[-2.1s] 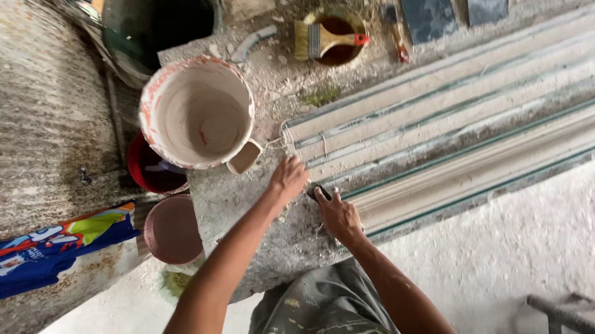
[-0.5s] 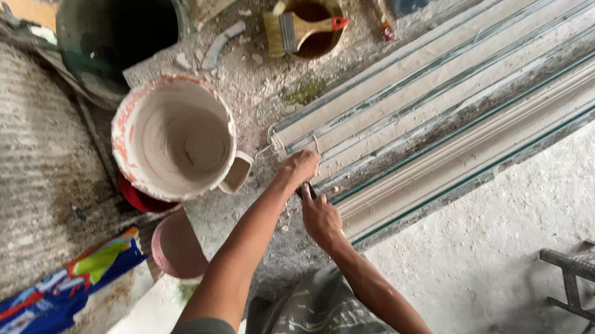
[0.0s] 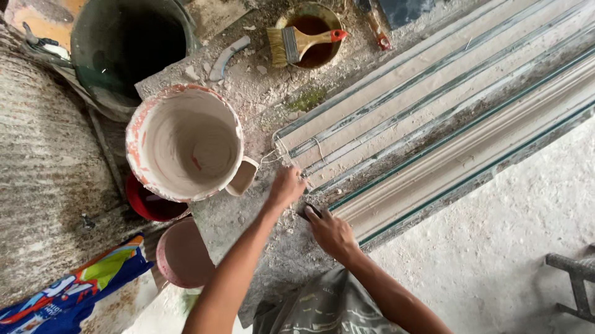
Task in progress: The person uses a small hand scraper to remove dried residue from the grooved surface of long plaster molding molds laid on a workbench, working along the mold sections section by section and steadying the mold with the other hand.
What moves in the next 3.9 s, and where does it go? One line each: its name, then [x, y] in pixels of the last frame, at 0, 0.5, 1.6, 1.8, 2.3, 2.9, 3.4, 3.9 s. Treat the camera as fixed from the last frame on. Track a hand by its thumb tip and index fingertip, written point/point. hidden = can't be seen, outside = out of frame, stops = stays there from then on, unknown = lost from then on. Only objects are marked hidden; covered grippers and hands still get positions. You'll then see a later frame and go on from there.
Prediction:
putty scraper with dark blade and white handle: [311, 213] [313, 180] [308, 179] [308, 188] [306, 186] [296, 183] [304, 194] [296, 181]
left hand: [308, 179]/[300, 171] [308, 196]/[309, 200] [315, 205]/[314, 213] [318, 201]/[314, 203] [294, 173]/[285, 170] [317, 155]/[304, 161] [318, 155]/[304, 164] [314, 158]/[309, 160]
right hand: [313, 222]/[306, 207] [315, 188]/[313, 175] [307, 193]/[310, 179] [307, 195]/[310, 176] [305, 194]/[305, 180] [298, 199]/[297, 188] [301, 199]/[299, 183] [297, 192]/[297, 178]

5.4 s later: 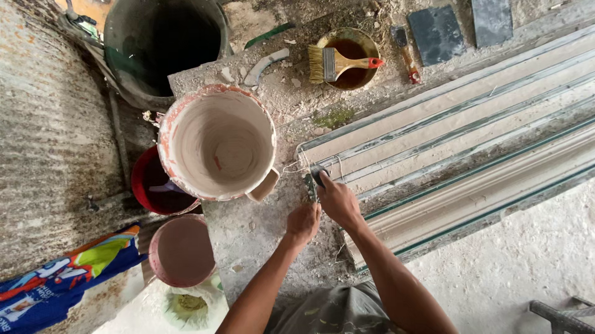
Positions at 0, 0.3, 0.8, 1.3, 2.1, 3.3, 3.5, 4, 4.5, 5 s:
putty scraper with dark blade and white handle: [321, 176] [317, 180] [315, 191] [304, 186] [306, 188] [312, 163] [306, 156] [311, 167] [306, 157] [315, 171]
left hand: [320, 205]/[316, 211] [323, 210]/[318, 214] [301, 169]/[296, 149] [317, 159]/[309, 163] [323, 162]/[315, 168] [317, 188]/[316, 188] [317, 190]/[315, 191] [321, 191]/[319, 187] [319, 190]/[318, 192] [311, 186]/[305, 183]
right hand: [322, 191]/[323, 179] [315, 190]/[318, 177] [310, 197]/[310, 184] [306, 199]/[305, 184] [304, 194]/[304, 180] [306, 170]/[309, 155] [304, 172]/[307, 164] [310, 169]/[309, 152] [310, 176]/[310, 166] [319, 171]/[314, 169]

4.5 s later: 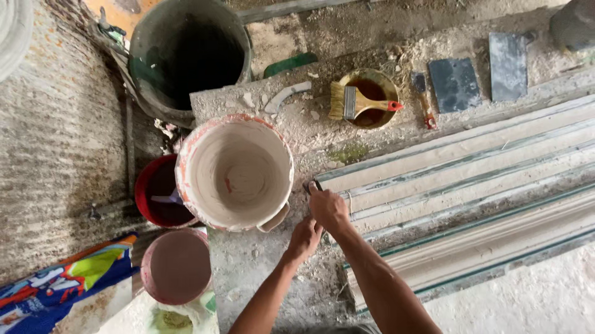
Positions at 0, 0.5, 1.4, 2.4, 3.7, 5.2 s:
putty scraper with dark blade and white handle: [313, 187] [320, 202] [312, 208] [329, 272] [319, 257] [360, 244]
left hand: [322, 222]/[320, 223] [315, 217]/[309, 214] [329, 197]/[323, 199] [325, 206]/[316, 211] [321, 228]/[306, 233] [319, 227]/[309, 236]
right hand: [315, 207]/[316, 197] [324, 203]/[320, 200] [306, 223]/[305, 216] [329, 285]/[331, 263] [319, 268]/[316, 251] [371, 255]/[353, 243]

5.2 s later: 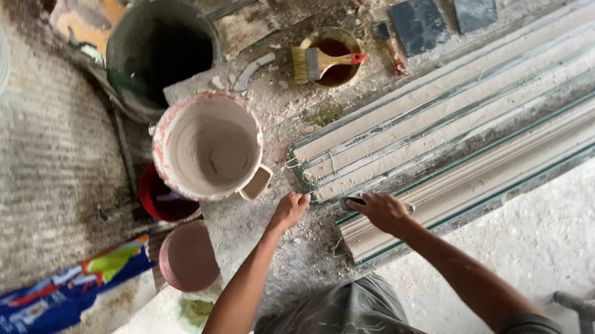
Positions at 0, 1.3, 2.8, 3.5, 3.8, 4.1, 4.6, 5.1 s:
putty scraper with dark blade and white handle: [355, 203] [331, 237] [288, 217] [336, 237] [338, 239] [337, 238] [338, 242] [342, 259]
plaster-coated orange bucket: [207, 147] [207, 147] [207, 147] [188, 96] stops
small white rectangular cup: [257, 183] [257, 183] [257, 183] [257, 183] [257, 183] [255, 181] [263, 123] [263, 111]
left hand: [311, 193]/[305, 205] [329, 188]/[324, 196] [218, 189]/[207, 190] [180, 133]/[177, 130] [195, 153]/[197, 155] [252, 186]/[234, 180] [257, 127]/[262, 133] [297, 221]/[287, 201]
right hand: [367, 211]/[348, 203] [325, 249]/[319, 231] [294, 238]/[288, 223] [335, 254]/[335, 230] [338, 257]/[336, 232] [338, 256]/[337, 231] [337, 260]/[337, 233] [354, 279]/[353, 249]

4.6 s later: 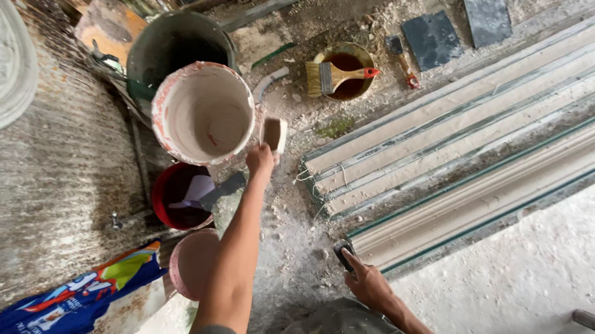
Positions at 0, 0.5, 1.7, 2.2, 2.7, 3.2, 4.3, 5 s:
putty scraper with dark blade and white handle: [346, 256] [351, 273] hidden hidden [292, 208] [287, 212] [336, 240] [379, 253]
flat dark gray scraper plate: [224, 189] [224, 189] [224, 189] [224, 189] [227, 181] [230, 167] [294, 156] [296, 105]
left hand: [268, 139]/[272, 144] [305, 233]/[296, 213] [338, 210]/[333, 223] [313, 186]/[313, 184] [224, 196]/[211, 187] [234, 178]/[232, 180] [297, 178]/[295, 184] [323, 192]/[316, 173]
right hand: [345, 275]/[345, 247] [362, 295]/[361, 264] [314, 239]/[320, 230] [319, 221]/[317, 204] [305, 229]/[296, 206] [296, 222]/[284, 202] [351, 269]/[343, 242] [383, 280]/[389, 263]

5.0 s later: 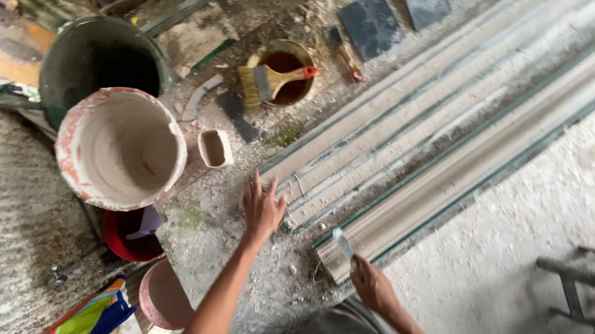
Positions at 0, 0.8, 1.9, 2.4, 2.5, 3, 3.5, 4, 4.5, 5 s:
putty scraper with dark blade and white handle: [347, 249] [330, 270] [422, 244] [435, 193] [432, 177] [445, 28] outside stops
small scraper with red-tipped wooden handle: [345, 54] [345, 54] [345, 54] [345, 54] [345, 54] [345, 54] [345, 54] [373, 56] [576, 85] outside
left hand: [283, 197]/[272, 178] [279, 263]/[274, 263] [354, 231]/[343, 210] [370, 218]/[371, 204] [374, 214]/[376, 201] [375, 163]/[337, 150] [371, 153]/[321, 152] [356, 163]/[311, 154] [436, 132]/[422, 137] [554, 79]/[545, 90]
right hand: [355, 273]/[358, 255] [337, 286]/[339, 265] [413, 263]/[414, 249] [424, 220]/[429, 204] [426, 204]/[430, 190] [429, 46]/[438, 31] [346, 47]/[339, 46] [367, 104]/[362, 66] [563, 109]/[557, 87] outside

